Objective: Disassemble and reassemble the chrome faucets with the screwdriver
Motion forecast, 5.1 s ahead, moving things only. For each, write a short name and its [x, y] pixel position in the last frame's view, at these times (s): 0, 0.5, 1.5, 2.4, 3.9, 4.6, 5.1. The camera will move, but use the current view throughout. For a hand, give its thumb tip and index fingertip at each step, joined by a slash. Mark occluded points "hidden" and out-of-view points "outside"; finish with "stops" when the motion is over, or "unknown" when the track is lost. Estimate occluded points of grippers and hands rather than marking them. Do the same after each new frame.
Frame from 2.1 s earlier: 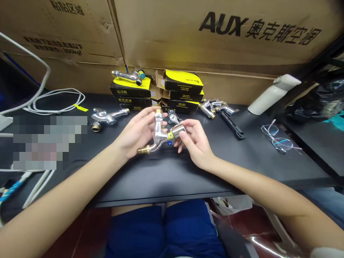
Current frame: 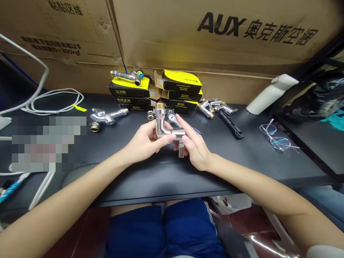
chrome faucet body with brass nozzle: [161, 128] [155, 122] [160, 128] [157, 124] [159, 122] [165, 128] [163, 126]
chrome lever handle with brass cartridge: [179, 135] [173, 127] [176, 133] [173, 129] [174, 140] [184, 138] [180, 136]
left hand: [176, 138]/[171, 132] [172, 133]/[166, 124] [176, 142]/[170, 131] [170, 125]/[166, 130] [172, 126]/[164, 136] [176, 141]/[171, 139] [173, 138]/[168, 136]
right hand: [182, 139]/[176, 115] [185, 134]/[177, 117] [183, 129]/[184, 136] [185, 139]/[185, 124] [170, 156]/[163, 128] [176, 141]/[179, 141] [191, 123]/[173, 134]

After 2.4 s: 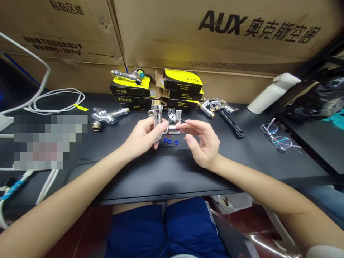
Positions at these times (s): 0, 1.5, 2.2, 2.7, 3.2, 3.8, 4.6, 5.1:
chrome faucet body with brass nozzle: [157, 123] [160, 121] [166, 128] [164, 125] [165, 123] [164, 122] [167, 127] [168, 127]
chrome lever handle with brass cartridge: [174, 128] [175, 139] [185, 138] [181, 135] [178, 135] [176, 138] [180, 140] [181, 139]
left hand: [170, 124]/[167, 130] [172, 125]/[164, 135] [177, 140]/[172, 138] [174, 137]/[168, 135] [174, 134]/[167, 133] [174, 133]/[169, 133] [174, 141]/[167, 136] [175, 140]/[170, 135]
right hand: [186, 138]/[186, 123] [171, 155]/[164, 127] [176, 140]/[180, 140] [192, 123]/[173, 134] [181, 135]/[171, 130] [181, 144]/[169, 135] [182, 122]/[173, 147] [177, 138]/[177, 116]

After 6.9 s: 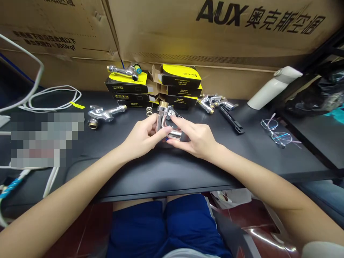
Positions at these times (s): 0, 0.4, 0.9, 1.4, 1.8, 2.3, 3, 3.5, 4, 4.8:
chrome faucet body with brass nozzle: [161, 120] [162, 121] [163, 122] [163, 122] [163, 123] [165, 123] [164, 123] [160, 120] [150, 111] [228, 71]
chrome lever handle with brass cartridge: [175, 134] [177, 136] [179, 137] [177, 137] [177, 138] [179, 137] [178, 135] [177, 133] [167, 113] [244, 86]
left hand: [173, 131]/[166, 129] [173, 134]/[165, 131] [173, 136]/[164, 131] [172, 136]/[165, 132] [173, 136]/[164, 132] [172, 137]/[160, 136] [170, 136]/[161, 135] [171, 132]/[161, 130] [165, 119]/[159, 115] [150, 104]/[150, 102]
right hand: [169, 142]/[168, 119] [169, 142]/[168, 120] [170, 143]/[167, 121] [168, 147]/[168, 137] [168, 146]/[168, 139] [169, 144]/[170, 146] [168, 140]/[165, 146] [169, 138]/[163, 133] [175, 127]/[173, 131] [235, 87]/[246, 77]

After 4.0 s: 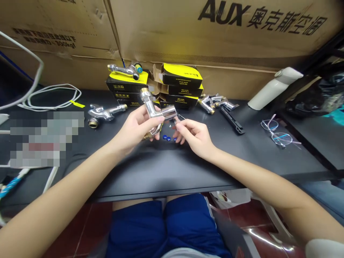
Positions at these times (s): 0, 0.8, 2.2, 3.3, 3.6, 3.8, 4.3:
chrome faucet body with brass nozzle: [152, 110] [228, 70] [228, 103] stops
chrome lever handle with brass cartridge: [169, 113] [248, 86] [238, 101] hidden hidden [238, 105] [238, 105]
bare chrome faucet body: [111, 113] [111, 113] [111, 113] [114, 105] [110, 87] [147, 98] [172, 113]
left hand: [167, 119]/[160, 115] [151, 103]/[151, 101] [149, 103]/[149, 107] [128, 117]/[108, 113] [125, 99]/[112, 93] [150, 113]/[145, 98] [153, 116]/[152, 102]
right hand: [177, 127]/[174, 131] [237, 87]/[248, 77] [230, 101]/[236, 96] [220, 95]/[224, 84] [220, 94]/[223, 84] [195, 110]/[197, 97] [182, 115]/[184, 118]

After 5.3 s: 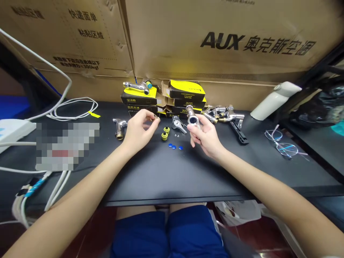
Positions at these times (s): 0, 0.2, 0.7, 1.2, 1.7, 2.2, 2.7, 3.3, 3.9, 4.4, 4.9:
bare chrome faucet body: [192, 120] [187, 127] [183, 130] [184, 130] [181, 132] [181, 132] [181, 137] [182, 134] [181, 135] [174, 136] [129, 133]
brass hose nozzle: [156, 119] [165, 129] [169, 127] [168, 128] [167, 128] [164, 129] [164, 133] [164, 130] [164, 130] [160, 122] hidden
left hand: [160, 122]/[155, 122] [171, 134]/[162, 126] [173, 133]/[170, 127] [171, 128]/[170, 128] [173, 130]/[173, 129] [173, 134]/[171, 125] [173, 134]/[169, 130] [172, 134]/[173, 126] [174, 135]/[169, 128] [168, 125]/[163, 117] [136, 116]/[140, 113]
right hand: [189, 126]/[190, 121] [189, 125]/[182, 132] [184, 131]/[181, 136] [184, 132]/[179, 137] [182, 133]/[179, 139] [182, 132]/[176, 139] [180, 134]/[174, 142] [182, 133]/[176, 139] [181, 135]/[179, 143] [178, 145]/[172, 141] [190, 125]/[189, 123]

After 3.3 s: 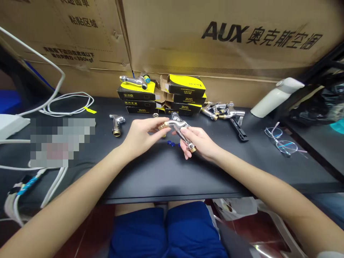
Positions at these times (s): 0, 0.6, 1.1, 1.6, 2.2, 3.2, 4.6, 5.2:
bare chrome faucet body: [181, 130] [179, 131] [172, 133] [126, 130] hidden [124, 135] stops
brass hose nozzle: [162, 126] [162, 126] [158, 118] hidden hidden [126, 122] stops
brass valve cartridge: [163, 133] [163, 133] [163, 133] [163, 133] [163, 133] [163, 133] [158, 118] [152, 118]
chrome lever handle: [176, 122] [176, 122] [176, 122] [176, 122] [176, 122] [176, 122] [176, 122] [184, 129]
left hand: [171, 130]/[172, 123] [173, 131]/[168, 124] [166, 121]/[161, 113] [133, 112]/[137, 109] [147, 115]/[146, 109] [165, 132]/[165, 132] [156, 111]/[156, 115] [156, 109]/[155, 115]
right hand: [180, 129]/[175, 136] [179, 131]/[178, 140] [177, 142]/[170, 138] [189, 121]/[189, 119] [191, 121]/[188, 118] [192, 129]/[187, 127] [175, 136]/[169, 129] [181, 129]/[178, 130]

